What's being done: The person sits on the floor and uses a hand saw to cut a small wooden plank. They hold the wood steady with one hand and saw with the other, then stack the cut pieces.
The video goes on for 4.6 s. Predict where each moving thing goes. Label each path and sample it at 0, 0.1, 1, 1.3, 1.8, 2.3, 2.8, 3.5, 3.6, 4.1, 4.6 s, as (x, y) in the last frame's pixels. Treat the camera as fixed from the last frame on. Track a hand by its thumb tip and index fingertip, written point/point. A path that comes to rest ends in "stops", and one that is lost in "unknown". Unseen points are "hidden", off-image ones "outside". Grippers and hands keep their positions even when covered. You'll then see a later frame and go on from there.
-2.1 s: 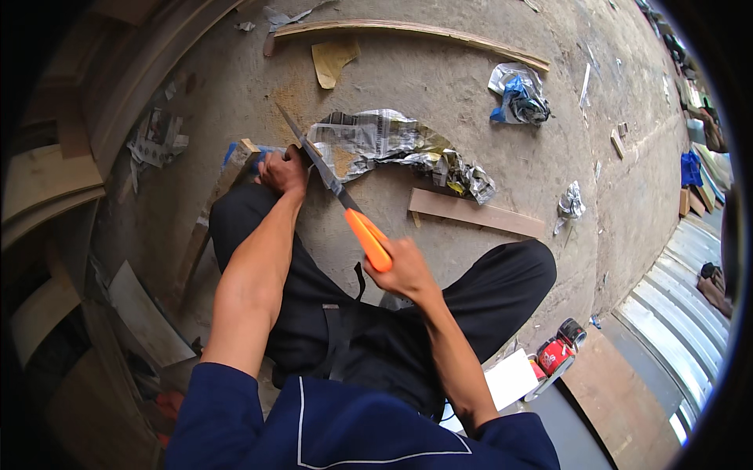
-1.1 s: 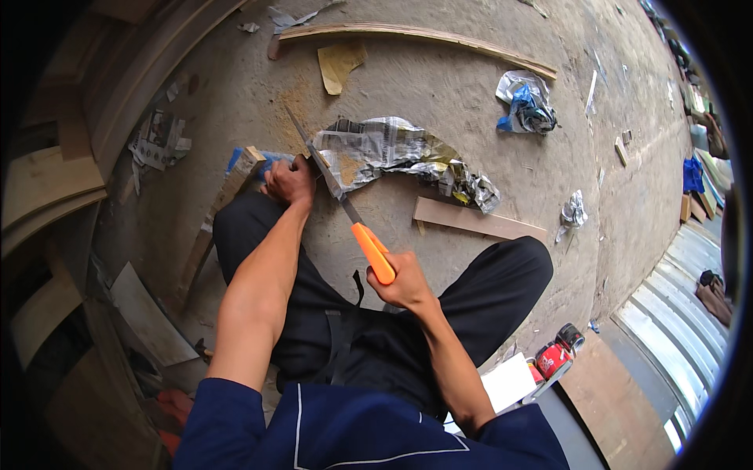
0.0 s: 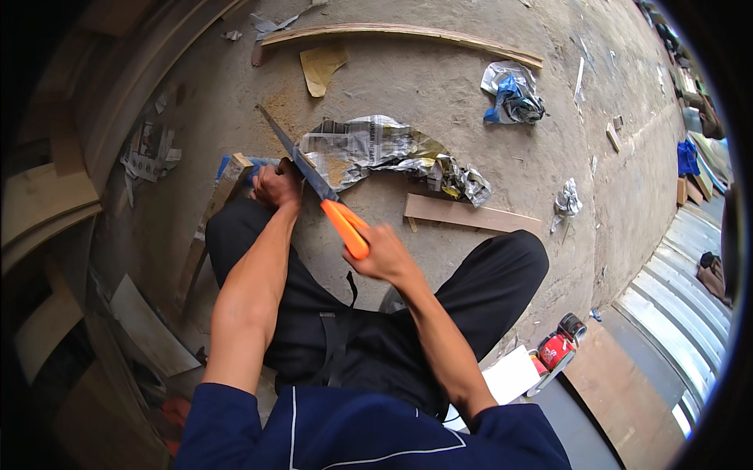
hand saw with orange handle: (321, 192) (316, 182) (332, 208) (333, 212) (332, 205) (322, 188) (340, 214) (344, 215) (334, 204) (383, 207) (406, 211)
left hand: (282, 163)/(280, 173) (283, 163)/(280, 174) (286, 166)/(283, 179) (285, 166)/(282, 178) (286, 166)/(283, 177) (287, 166)/(285, 178) (283, 164)/(281, 175) (285, 160)/(282, 171) (286, 163)/(283, 174) (285, 163)/(282, 173) (319, 158)/(299, 147)
right hand: (345, 249)/(354, 244) (341, 237)/(348, 234) (351, 269)/(357, 267) (354, 276)/(362, 271) (350, 262)/(355, 258) (345, 250)/(354, 246) (361, 272)/(367, 269) (363, 267)/(370, 263) (360, 266)/(367, 263) (390, 245)/(400, 243) (406, 247)/(416, 245)

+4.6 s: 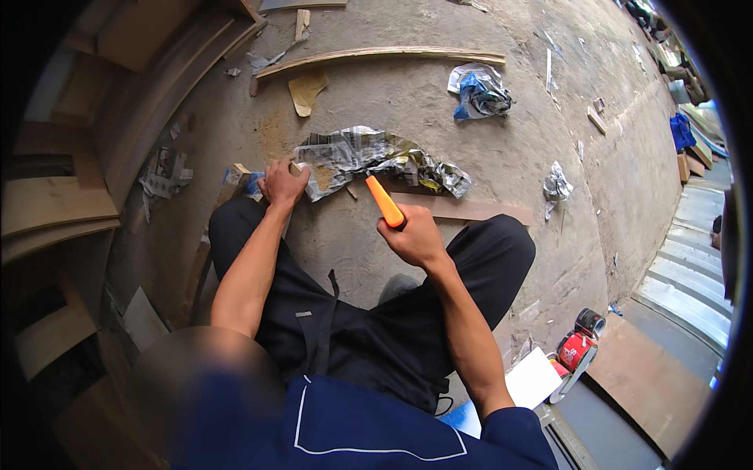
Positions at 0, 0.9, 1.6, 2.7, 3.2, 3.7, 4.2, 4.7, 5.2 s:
hand saw with orange handle: (376, 189) (339, 206) (309, 207) (304, 204) (327, 217) (400, 157) (318, 161) (196, 227) (204, 293)
short wooden block with pale marks: (296, 170) (287, 178) (286, 176) (280, 183) (290, 182) (279, 177) (252, 199) (237, 274) (234, 320)
left hand: (311, 167)/(294, 160) (293, 186)/(287, 163) (289, 175)/(278, 169) (287, 186)/(278, 178) (286, 180)/(277, 176) (289, 176)/(278, 165) (262, 204)/(245, 196) (241, 275)/(221, 277) (222, 318)/(208, 318)
right hand: (380, 222)/(390, 222) (356, 247)/(366, 243) (333, 252)/(342, 245) (336, 261)/(345, 257) (356, 269)/(366, 268) (403, 193)/(416, 191) (339, 193)/(345, 187) (231, 256)/(237, 239) (236, 297)/(236, 279)

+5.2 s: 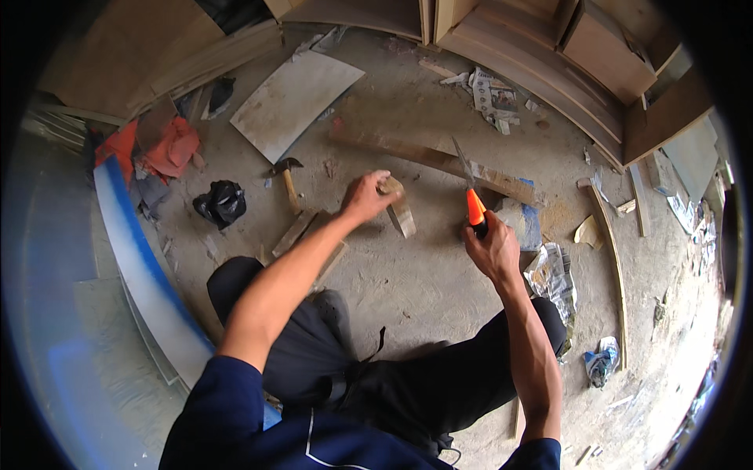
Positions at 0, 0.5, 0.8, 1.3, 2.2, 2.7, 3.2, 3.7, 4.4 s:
hand saw with orange handle: (469, 190) (424, 185) (380, 147) (410, 195) (400, 193) stops
short wooden block with pale marks: (398, 207) (336, 193) (339, 183) (336, 187) (325, 224) (323, 243) (332, 241) (331, 248) (329, 248)
short wooden block: (293, 234) (293, 234) (293, 234) (293, 234) (293, 234) (294, 231) (301, 227) stops
short wooden block: hidden (248, 226) (248, 226) (248, 226) (248, 226) (287, 229) (310, 232) (326, 236) (321, 236)
left hand: (399, 194)/(389, 174) (350, 196)/(347, 179) (347, 187)/(336, 164) (326, 181)/(317, 179) (286, 270)/(289, 283) (287, 252)/(284, 264) (311, 246)/(291, 248) (293, 263)/(299, 266) (290, 260)/(299, 261)
right hand: (471, 229)/(482, 224) (417, 210)/(430, 209) (383, 197)/(390, 190) (435, 237)/(433, 232) (350, 234)/(347, 215) (347, 241)/(336, 222) (355, 232)/(360, 215) (359, 230)/(361, 218) (360, 221)/(356, 211)

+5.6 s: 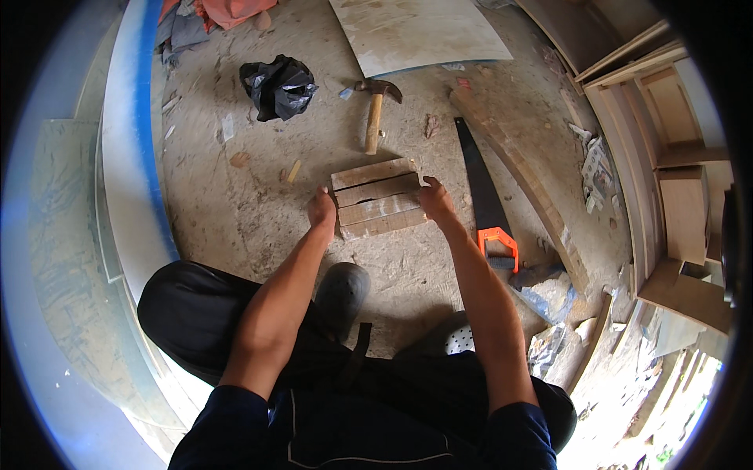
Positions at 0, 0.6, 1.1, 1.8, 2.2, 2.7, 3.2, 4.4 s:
stained white board: (415, 31) (415, 31) (415, 31) (422, 27) (434, 39) (439, 15) outside outside
left hand: (326, 183)/(333, 189) (381, 154)/(363, 138) (369, 123)/(358, 111) (388, 64)/(365, 80) (394, 77)/(382, 82) (420, 39)/(408, 44) outside outside
right hand: (424, 187)/(425, 175) (412, 196)/(425, 178) (392, 235)/(408, 193) (378, 231)/(401, 184) (381, 233)/(405, 188) unknown

